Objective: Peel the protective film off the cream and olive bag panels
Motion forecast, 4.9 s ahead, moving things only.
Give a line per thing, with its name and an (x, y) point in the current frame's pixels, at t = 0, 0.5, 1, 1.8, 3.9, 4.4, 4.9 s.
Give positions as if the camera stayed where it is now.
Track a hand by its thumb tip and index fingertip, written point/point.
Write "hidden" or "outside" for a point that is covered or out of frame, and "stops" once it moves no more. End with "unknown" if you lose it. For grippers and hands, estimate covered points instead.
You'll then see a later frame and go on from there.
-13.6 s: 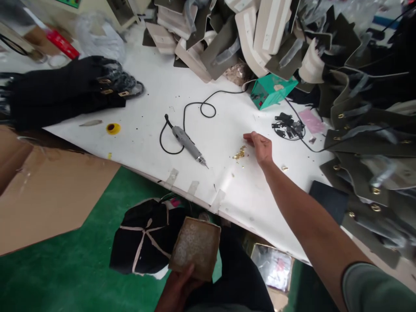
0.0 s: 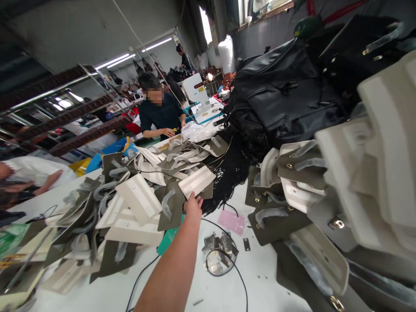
cream and olive bag panel: (197, 181) (237, 182) (246, 180) (267, 235) (179, 183) stops
olive bag panel with wrapped handle: hidden hidden hidden hidden (376, 127) (204, 178) (204, 178)
cream and olive panel with gold buckles: hidden (390, 141) outside stops
left hand: (194, 189)/(194, 191) (227, 201)/(233, 196) (236, 192)/(239, 188) (246, 213)/(242, 203) unknown

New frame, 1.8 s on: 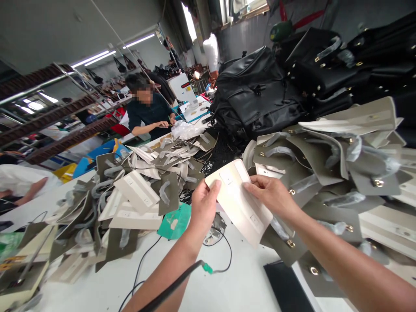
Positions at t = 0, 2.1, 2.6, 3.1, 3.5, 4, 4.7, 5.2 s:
cream and olive bag panel: (239, 201) (172, 172) stops
olive bag panel with wrapped handle: hidden (304, 120) (193, 168) stops
olive bag panel with wrapped handle: hidden hidden hidden (342, 159) (259, 182) (211, 141) hidden hidden
cream and olive bag panel: hidden hidden (378, 150) (378, 150) (383, 151) (355, 168) (355, 231) (238, 187)
right hand: (245, 184)/(244, 187) (363, 97)/(351, 106) (238, 156)/(239, 142) (300, 183)/(295, 169) (382, 158)/(411, 141) (375, 189)/(357, 179) outside (276, 190)/(272, 185)

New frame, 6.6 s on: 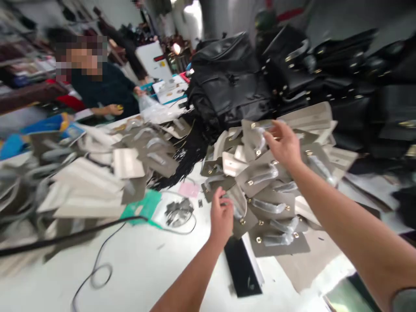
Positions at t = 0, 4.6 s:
left hand: (229, 201)/(221, 190) outside
right hand: (264, 134)/(271, 123) outside

